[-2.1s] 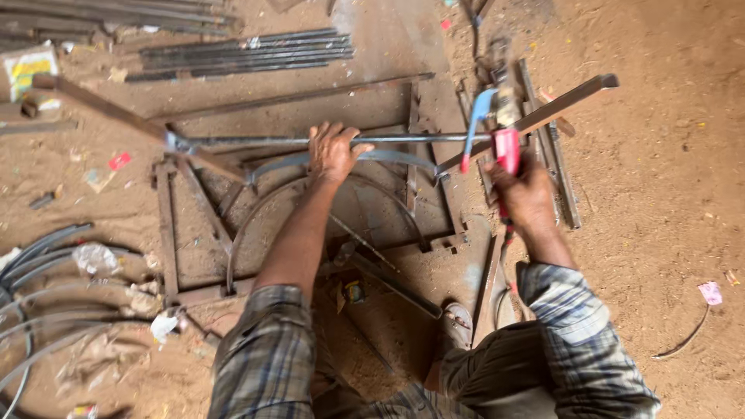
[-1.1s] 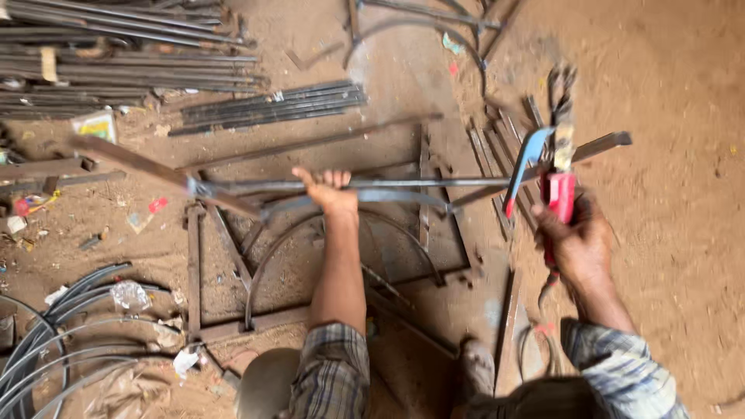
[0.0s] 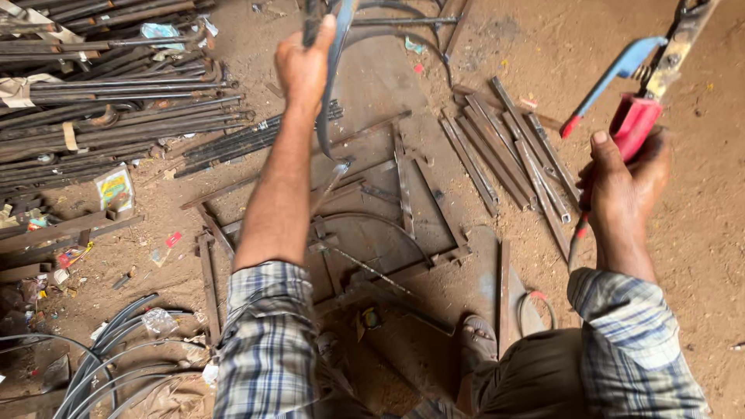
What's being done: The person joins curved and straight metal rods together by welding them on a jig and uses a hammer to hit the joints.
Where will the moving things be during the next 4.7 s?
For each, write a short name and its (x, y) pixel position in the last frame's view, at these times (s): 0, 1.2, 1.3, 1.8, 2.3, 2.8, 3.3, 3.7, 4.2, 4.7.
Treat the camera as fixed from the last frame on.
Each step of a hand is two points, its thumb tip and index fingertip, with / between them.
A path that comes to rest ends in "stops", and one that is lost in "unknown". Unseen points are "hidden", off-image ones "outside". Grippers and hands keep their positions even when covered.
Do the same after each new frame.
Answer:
welded metal frame with curved strip and crossbar: (324, 64) (309, 132) (308, 134) (285, 140) (271, 142) stops
red and blue electrode holder: (638, 105) (512, 153) (495, 158) (462, 190) (442, 192) (437, 192) (438, 190) (442, 188) (444, 186) (450, 185)
left hand: (329, 25)/(326, 49) (308, 137)/(305, 149) (309, 136)/(305, 148) (287, 134)/(283, 157) (274, 135)/(271, 157) stops
right hand: (599, 136)/(627, 137) (512, 170)/(505, 168) (500, 177)/(496, 176) (469, 211)/(464, 204) (446, 208)/(446, 203) (443, 207)/(443, 201) (443, 204)/(445, 201) (445, 205)/(449, 197) (450, 202)/(454, 194) (452, 205)/(456, 196)

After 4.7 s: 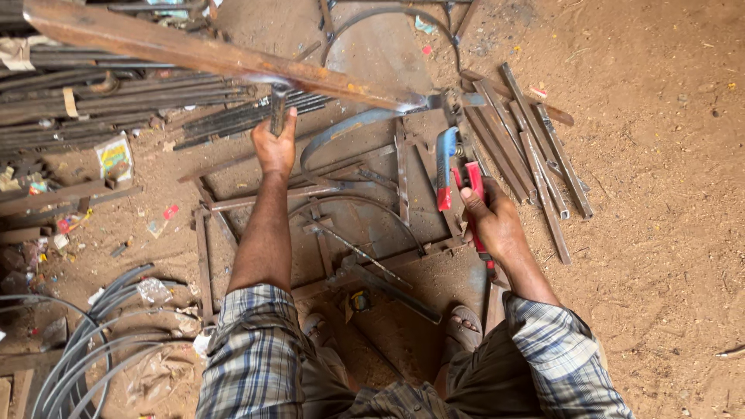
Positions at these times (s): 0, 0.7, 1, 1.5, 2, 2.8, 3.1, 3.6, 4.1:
red and blue electrode holder: (463, 172) (464, 175) (471, 174) (469, 173) (464, 174) (455, 178) (451, 178) (453, 177) (447, 180)
left hand: (292, 113)/(288, 133) (295, 110)/(289, 136) (300, 110)/(296, 132) (301, 107)/(304, 116) (298, 110)/(295, 134) (291, 110)/(292, 125) (288, 109)/(288, 131) (282, 113)/(284, 132) (281, 113)/(281, 136)
right hand: (463, 193)/(470, 185) (467, 196)/(476, 190) (470, 193)/(477, 189) (469, 196)/(480, 190) (461, 200)/(462, 195) (457, 196)/(457, 192) (454, 196)/(454, 195) stops

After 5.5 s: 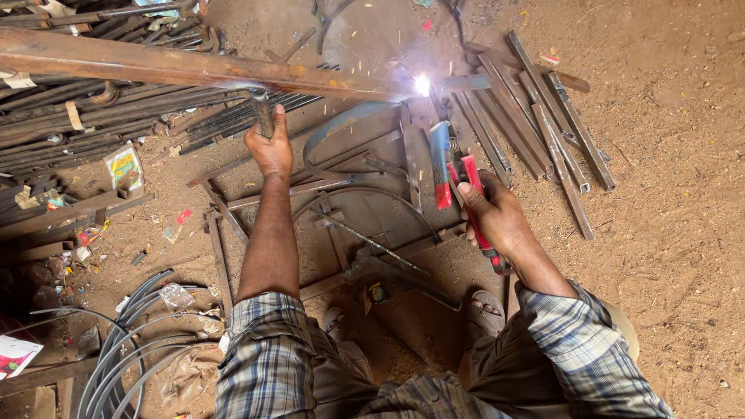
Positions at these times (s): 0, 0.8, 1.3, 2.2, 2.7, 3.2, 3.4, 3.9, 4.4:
left hand: (280, 107)/(279, 134) (283, 107)/(285, 127) (284, 108)/(285, 120) (283, 107)/(285, 134) (284, 110)/(280, 120) (283, 112)/(285, 123) (283, 111)/(286, 128) (285, 112)/(284, 128) (283, 114)/(284, 135)

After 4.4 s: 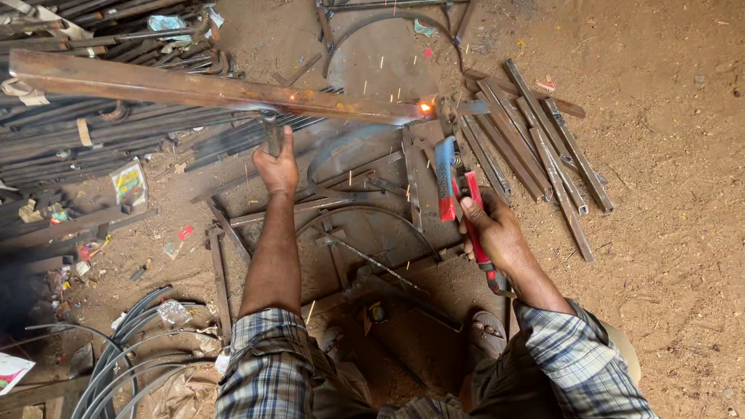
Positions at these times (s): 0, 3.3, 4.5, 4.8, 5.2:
welded metal frame with curved strip and crossbar: (286, 137) hidden (356, 126) (362, 127) (368, 122)
red and blue electrode holder: (460, 182) (560, 262) (341, 17) (415, 105) (419, 107)
right hand: (466, 200)/(462, 199) (560, 282)/(574, 273) (327, 58)/(346, 15) (393, 115)/(425, 94) (405, 118)/(432, 103)

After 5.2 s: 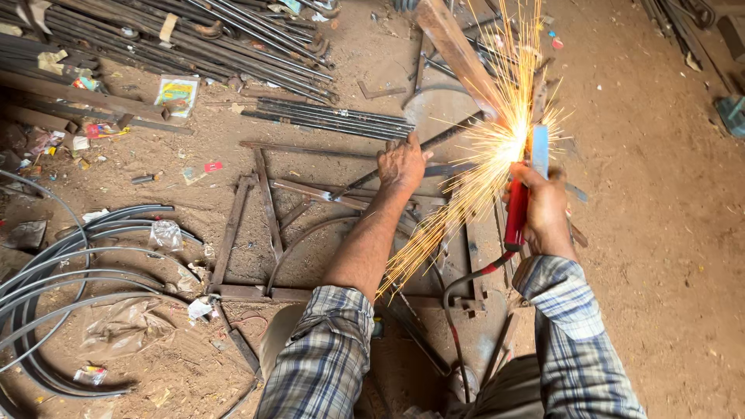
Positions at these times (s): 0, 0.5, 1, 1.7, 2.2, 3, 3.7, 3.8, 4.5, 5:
welded metal frame with curved strip and crossbar: (433, 145) (417, 153) (419, 181) (442, 174) (425, 183) (384, 190) (448, 176) stops
red and blue electrode holder: (530, 163) (586, 206) (517, 293) (526, 304) (536, 302) (577, 350) (546, 302) (544, 300) (520, 264) (579, 217)
left hand: (428, 155)/(412, 137) (418, 163)/(407, 154) (420, 181)/(407, 158) (449, 162)/(442, 147) (392, 129)/(382, 135) (374, 165)/(362, 156) (188, 357)/(177, 362) (188, 373)/(177, 378) outside (328, 217)/(322, 227)
right hand: (517, 166)/(537, 166) (564, 230)/(575, 212) (516, 323)/(535, 297) (526, 335)/(546, 307) (529, 329)/(555, 301) (565, 361)/(582, 338) (457, 284)/(457, 270) (456, 283)/(455, 270) (462, 254)/(458, 244) (575, 232)/(560, 218)

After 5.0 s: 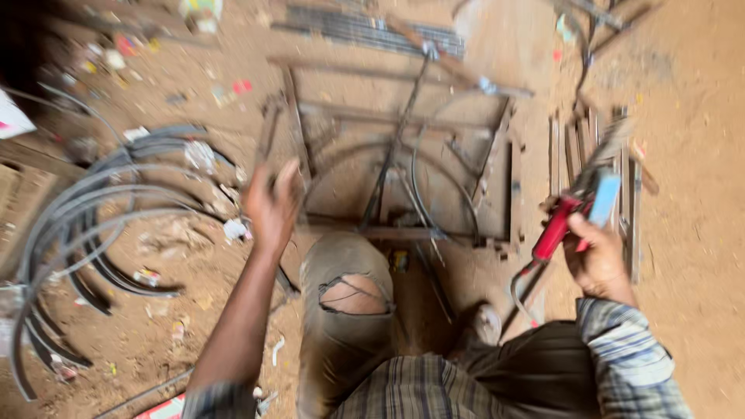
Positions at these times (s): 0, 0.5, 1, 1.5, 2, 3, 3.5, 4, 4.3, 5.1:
welded metal frame with curved strip and crossbar: (410, 134) (410, 134) (410, 134) (410, 134) (410, 134) (423, 149) (463, 123) (447, 99) (436, 83) (428, 60)
red and blue electrode holder: (584, 200) (602, 188) (599, 196) (604, 194) (590, 216) (646, 341) (667, 387) (673, 371) (700, 341) (729, 344)
long welding electrode: hidden (486, 58) (504, 73) (496, 80) (493, 87) (703, 144) hidden hidden hidden (744, 174)
left hand: (290, 174)/(287, 184) (598, 75)/(641, 48) (601, 106)/(612, 102) (593, 109)/(608, 104) (589, 118)/(608, 111) (444, 141)/(407, 117) (479, 94)/(463, 101) unknown
right hand: (572, 218)/(564, 199) (594, 212)/(580, 188) (583, 213)/(588, 190) (580, 214)/(601, 185) (585, 250)/(566, 218) (694, 375)/(690, 378) (684, 378)/(677, 378) (704, 368)/(690, 372) (702, 335)/(699, 342) (665, 362)/(691, 329)

